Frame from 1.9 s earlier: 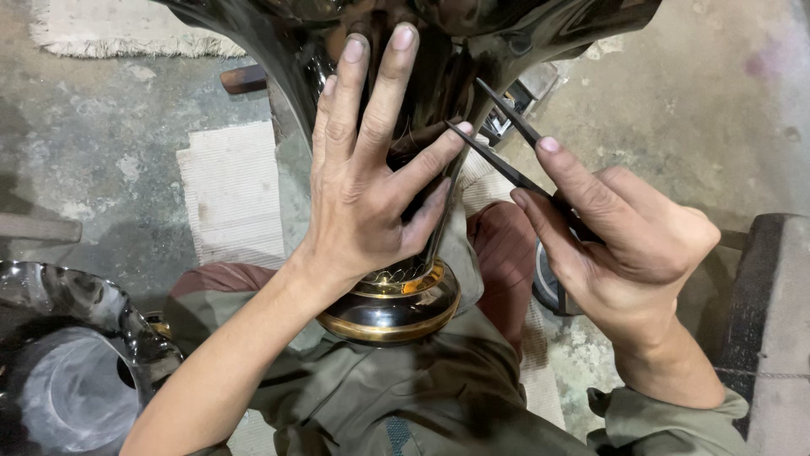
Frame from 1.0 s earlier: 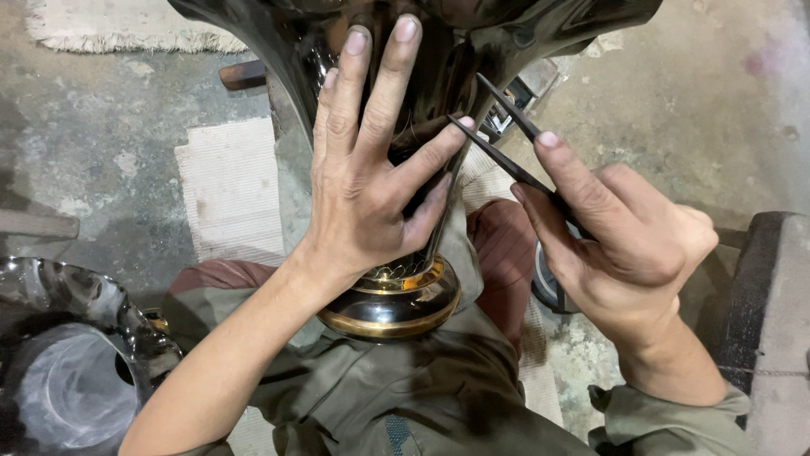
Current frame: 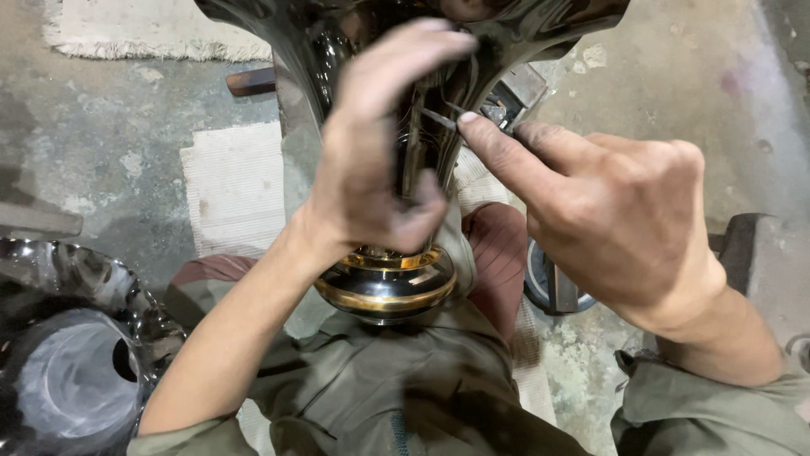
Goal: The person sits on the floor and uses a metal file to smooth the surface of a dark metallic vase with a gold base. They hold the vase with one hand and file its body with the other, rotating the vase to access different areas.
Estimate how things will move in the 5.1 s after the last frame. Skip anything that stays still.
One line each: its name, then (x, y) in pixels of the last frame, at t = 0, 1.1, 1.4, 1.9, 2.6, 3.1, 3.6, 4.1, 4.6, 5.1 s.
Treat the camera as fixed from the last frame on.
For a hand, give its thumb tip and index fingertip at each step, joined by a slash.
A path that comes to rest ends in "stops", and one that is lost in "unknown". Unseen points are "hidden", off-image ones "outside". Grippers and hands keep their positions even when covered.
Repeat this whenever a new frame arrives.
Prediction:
dark fluted vase with gold base: (399, 120) (389, 111) (390, 117) (383, 106) (383, 106) (388, 117) (384, 110) (384, 110) (390, 115) (382, 107)
two-pronged dark metal tool (file/dividers): (475, 132) (508, 142) (472, 140) (491, 142) (475, 135) (462, 138) (498, 146) (486, 142) (460, 139) (480, 150)
left hand: (418, 163)/(429, 59) (526, 101)/(532, 76) (446, 146)/(377, 2) (475, 171)/(519, 51) (469, 156)/(458, 21) (429, 150)/(356, 33) (518, 108)/(544, 47) (506, 142)/(507, 54) (428, 158)/(347, 45) (474, 147)/(521, 44)
right hand: (503, 159)/(471, 123) (491, 159)/(499, 134) (472, 181)/(486, 148) (480, 173)/(489, 153) (472, 174)/(489, 142) (465, 164)/(479, 142) (479, 156)/(491, 133) (476, 159)/(491, 136) (468, 172)/(480, 142) (468, 165)/(487, 149)

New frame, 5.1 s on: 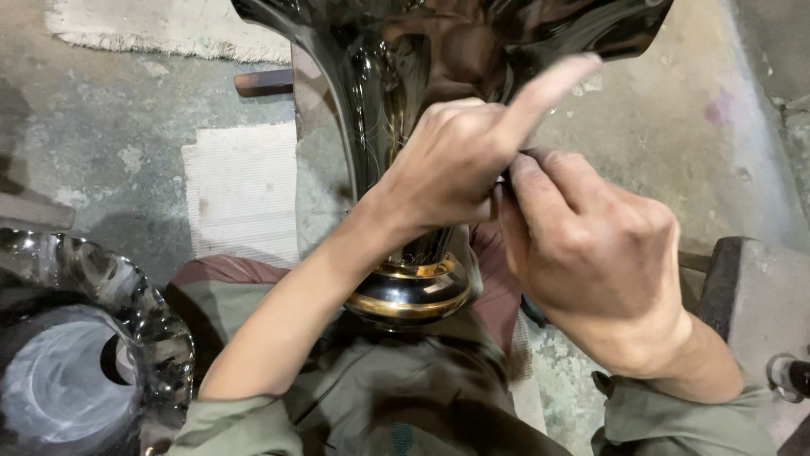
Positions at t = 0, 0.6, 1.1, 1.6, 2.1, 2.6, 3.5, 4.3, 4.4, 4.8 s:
dark fluted vase with gold base: (415, 120) (415, 120) (415, 120) (426, 123) (426, 124) (427, 125) stops
two-pronged dark metal tool (file/dividers): (509, 165) (529, 177) (531, 175) (510, 163) (497, 167) (503, 171) (503, 170) (539, 154) (541, 155) (534, 143)
left hand: (496, 161)/(554, 67) (537, 132)/(556, 105) (541, 127)/(559, 105) (462, 168)/(412, 46) (464, 162)/(417, 50) (455, 164)/(413, 50) (460, 164)/(428, 55) (451, 172)/(472, 119) (448, 172)/(469, 119) (455, 172)/(474, 124)
right hand: (500, 179)/(519, 164) (545, 179)/(549, 169) (546, 182)/(550, 173) (543, 178)/(540, 168) (532, 186)/(526, 168) (520, 205)/(529, 178) (529, 216)/(502, 162) (564, 186)/(546, 168) (564, 181)/(546, 163) (558, 167)/(532, 134)

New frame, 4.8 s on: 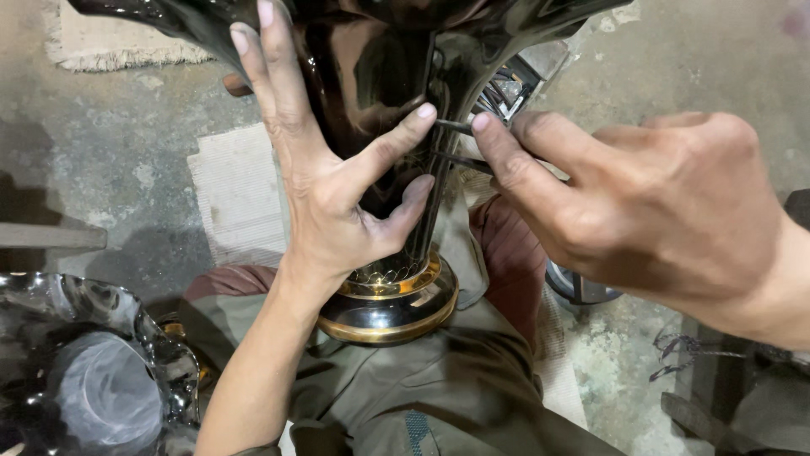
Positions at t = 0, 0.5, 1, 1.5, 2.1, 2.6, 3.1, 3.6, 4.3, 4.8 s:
dark fluted vase with gold base: (377, 124) (375, 120) (371, 117) (384, 110) (367, 125) (356, 128) (386, 120) (740, 109) (692, 117) (688, 121)
two-pronged dark metal tool (file/dividers): (481, 147) (460, 125) (448, 125) (452, 139) (516, 321) stops
left hand: (422, 172)/(428, 119) (422, 175)/(424, 118) (416, 173)/(422, 122) (418, 167)/(417, 107) (373, 194)/(255, 98) (277, 138)/(271, 58) (276, 90)/(318, 44) outside/(628, 17) (660, 107)/(662, 72) (659, 117)/(661, 89)
right hand: (524, 166)/(488, 128) (534, 159)/(498, 113) (567, 127)/(560, 118) (522, 146)/(509, 118) (496, 324)/(516, 300) (499, 197)/(508, 129) (656, 89)/(527, 37) outside outside/(785, 89) outside/(778, 106)

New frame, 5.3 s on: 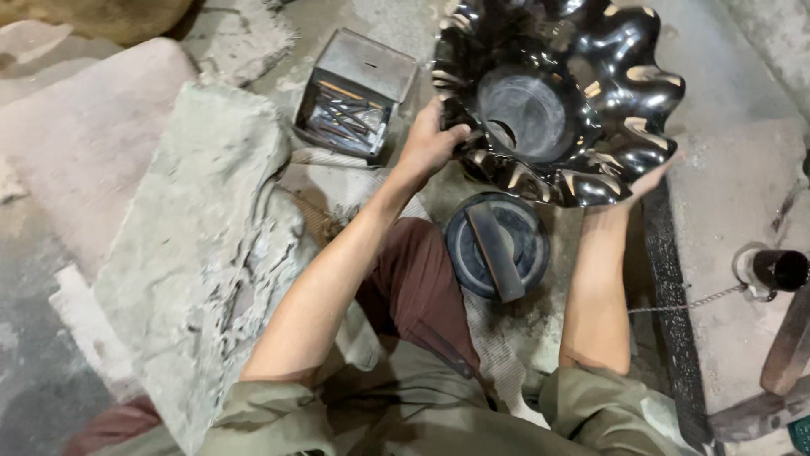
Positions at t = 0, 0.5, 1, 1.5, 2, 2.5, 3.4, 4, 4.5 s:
dark fluted vase with gold base: (538, 108) (553, 85) stops
dark fluted vase with gold base: outside outside outside outside outside outside (76, 293) (160, 262) (158, 290)
left hand: (494, 105)/(484, 71) (281, 359)/(232, 336) outside outside outside outside (211, 314)/(79, 262) (215, 317)/(48, 273) (220, 317)/outside
right hand: (702, 118)/(645, 75) (592, 212)/(590, 177) outside/(122, 418) outside outside (107, 416)/(157, 439) (186, 3)/(208, 76) (381, 210)/(394, 218) (415, 351)/(431, 319)

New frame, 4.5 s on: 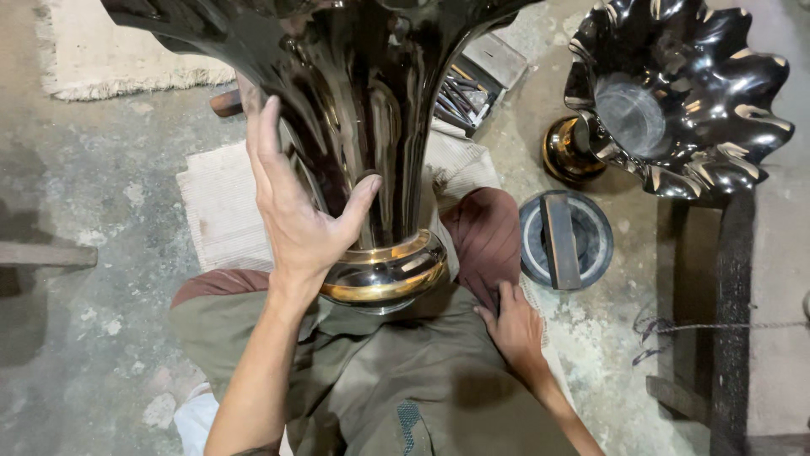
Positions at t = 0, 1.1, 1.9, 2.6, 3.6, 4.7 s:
dark fluted vase with gold base: (367, 127) (336, 107) (339, 105) (347, 105) (355, 106) (356, 113)
two-pronged dark metal tool (file/dividers): (496, 301) (413, 122) (391, 110) (396, 111) (404, 109) (326, 123)
left hand: (376, 179)/(266, 108) (403, 167)/(407, 112) (406, 171)/(407, 109) (403, 170)/(406, 110) (397, 173)/(405, 111) (402, 168)/(393, 115)
right hand: (472, 303)/(493, 279) (463, 151)/(470, 108) (450, 142)/(447, 94) (451, 148)/(442, 97) (449, 143)/(429, 92) (399, 177)/(376, 122)

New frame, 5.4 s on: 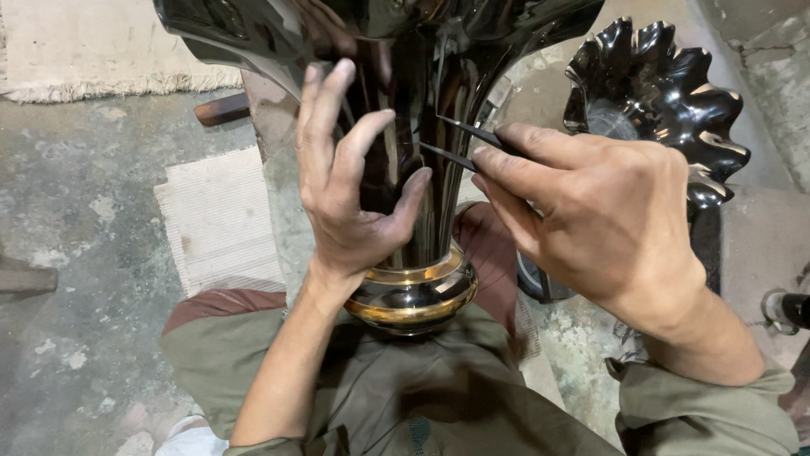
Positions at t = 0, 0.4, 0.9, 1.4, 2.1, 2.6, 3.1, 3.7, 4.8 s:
two-pronged dark metal tool (file/dividers): (487, 152) (483, 151) (493, 150) (521, 161) (522, 158) (522, 157) (517, 152) (468, 157) (450, 159)
left hand: (427, 164)/(388, 116) (427, 161)/(385, 111) (448, 162)/(414, 95) (536, 141)/(529, 100) (562, 119)/(499, 122) (556, 110)/(500, 131) (558, 120)/(509, 105) (453, 198)/(292, 93) (449, 195)/(296, 97)
right hand: (475, 184)/(482, 151) (481, 172)/(482, 142) (488, 176)/(497, 130) (492, 172)/(531, 154) (563, 156)/(547, 147) (571, 147)/(548, 143) (566, 154)/(546, 136) (515, 202)/(485, 152) (480, 220)/(462, 161)

